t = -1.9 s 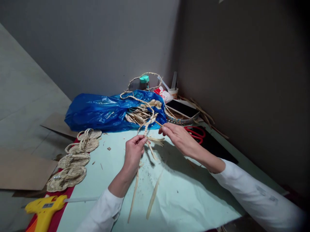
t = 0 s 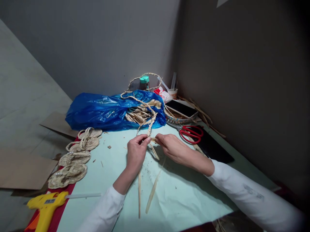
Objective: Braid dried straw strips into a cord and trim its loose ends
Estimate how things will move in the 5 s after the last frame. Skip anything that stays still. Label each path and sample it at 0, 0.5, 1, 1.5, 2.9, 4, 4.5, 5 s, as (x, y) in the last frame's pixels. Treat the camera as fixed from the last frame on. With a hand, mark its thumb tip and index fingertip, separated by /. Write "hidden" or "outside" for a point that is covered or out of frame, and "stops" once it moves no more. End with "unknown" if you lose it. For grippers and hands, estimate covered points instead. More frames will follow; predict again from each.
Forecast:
braided straw cord: (150, 129) (150, 130) (151, 130) (153, 129) (157, 128) (150, 126) (148, 127) (160, 132)
left hand: (151, 138)/(151, 138) (154, 139)/(153, 141) (155, 139)/(153, 140) (155, 139)/(151, 139) (159, 150)/(162, 142) (156, 138)/(155, 143) (154, 136)/(152, 143) (164, 142)/(161, 149)
right hand: (161, 143)/(161, 147) (156, 154)/(151, 153) (155, 135)/(158, 139) (153, 141)/(159, 149) (156, 137)/(155, 138) (156, 139)/(153, 136) (158, 146)/(152, 141) (161, 121)/(165, 127)

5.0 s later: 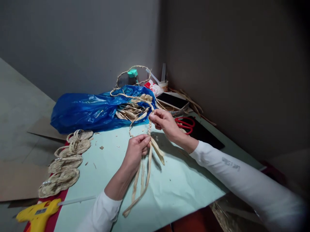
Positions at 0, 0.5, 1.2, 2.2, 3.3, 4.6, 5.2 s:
braided straw cord: (150, 127) (125, 123) (118, 123) (140, 123) (142, 124) (137, 122) (140, 122)
long dried straw strip: hidden hidden hidden hidden (187, 89) (162, 156) (153, 166)
left hand: (155, 137)/(153, 144) (131, 125)/(128, 130) (123, 125)/(121, 130) (142, 131)/(142, 135) (143, 132)/(142, 137) (142, 131)/(144, 134) (140, 130)/(143, 132)
right hand: (149, 116)/(155, 121) (138, 149)/(131, 144) (148, 170)/(139, 174) (145, 137)/(147, 141) (193, 102)/(191, 103) (162, 154)/(162, 155) (146, 148)/(142, 147)

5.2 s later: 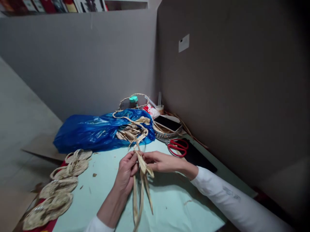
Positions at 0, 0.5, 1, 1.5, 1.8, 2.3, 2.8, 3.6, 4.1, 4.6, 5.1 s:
braided straw cord: (138, 144) (127, 145) (123, 145) (133, 145) (133, 146) (135, 146) (133, 146) (138, 150) (137, 150) (140, 147) (143, 147)
long dried straw strip: (148, 190) (158, 158) (151, 161) (162, 158) (153, 162) (157, 166) (157, 166) (155, 204) (155, 197) (172, 183) (170, 185)
left hand: (137, 153)/(140, 154) (131, 150)/(133, 150) (129, 150)/(129, 151) (137, 152)/(137, 155) (136, 152)/(136, 154) (138, 153)/(138, 153) (137, 153)/(137, 154) (143, 158)/(142, 157) (142, 157)/(142, 155) (141, 158)/(138, 155) (140, 159)/(140, 163)
right hand: (142, 170)/(139, 170) (145, 146)/(147, 155) (143, 160)/(147, 167) (147, 146)/(146, 151) (143, 157)/(148, 167) (145, 158)/(148, 166) (142, 157)/(142, 159) (138, 173)/(139, 169) (137, 159)/(140, 165) (141, 159)/(146, 167) (143, 156)/(146, 162)

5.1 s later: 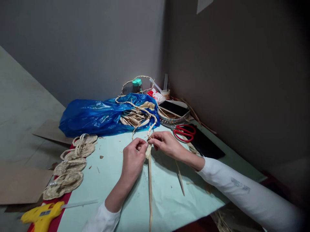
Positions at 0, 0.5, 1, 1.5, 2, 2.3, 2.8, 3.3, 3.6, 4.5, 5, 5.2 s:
left hand: (147, 143)/(146, 146) (151, 144)/(152, 146) (158, 149)/(161, 145) (156, 140)/(154, 141) (147, 142)/(151, 146) (147, 142)/(151, 147) (150, 142)/(151, 144) (156, 143)/(158, 147) (154, 144)/(158, 144) (146, 141)/(143, 136) (143, 142)/(146, 144) (145, 142)/(148, 140)
right hand: (150, 140)/(153, 146) (150, 140)/(152, 146) (151, 137)/(153, 140) (149, 141)/(153, 142) (154, 145)/(153, 146) (155, 153)/(151, 152) (150, 163)/(146, 162) (151, 127)/(155, 134) (151, 122)/(157, 130) (145, 141)/(148, 147) (148, 138)/(151, 147) (147, 136)/(146, 144)

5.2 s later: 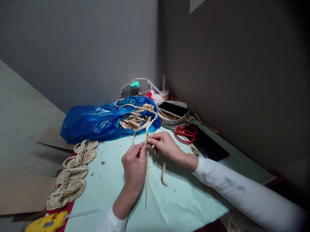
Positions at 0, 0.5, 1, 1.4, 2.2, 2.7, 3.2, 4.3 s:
braided straw cord: (147, 129) (148, 127) (144, 130) (144, 133) (142, 133) (142, 134) (145, 134) (141, 135)
left hand: (145, 146)/(148, 144) (154, 152)/(156, 142) (150, 143)/(150, 142) (147, 144)/(149, 147) (145, 143)/(146, 145) (144, 143)/(146, 145) (146, 145)/(149, 147) (145, 143)/(145, 145)
right hand: (148, 140)/(147, 148) (148, 138)/(149, 143) (146, 143)/(147, 148) (148, 144)/(149, 145) (151, 139)/(154, 140) (146, 145)/(150, 150) (150, 148)/(152, 151) (143, 164)/(146, 159)

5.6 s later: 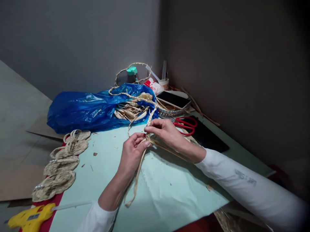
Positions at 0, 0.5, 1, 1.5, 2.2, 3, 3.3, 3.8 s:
braided straw cord: (149, 122) (151, 122) (142, 124) (140, 122) (143, 120) (146, 125) (153, 124) (148, 124)
left hand: (152, 141)/(150, 137) (150, 140)/(151, 139) (145, 139)/(143, 136) (142, 140)/(147, 141) (148, 139)/(149, 135) (151, 140)/(148, 151) (158, 145)/(154, 153) (152, 142)/(153, 146)
right hand: (146, 130)/(148, 135) (146, 125)/(150, 133) (145, 139)/(151, 146) (146, 134)/(146, 142) (147, 130)/(147, 136) (146, 135)/(151, 138) (147, 129)/(154, 136) (148, 136)/(152, 138)

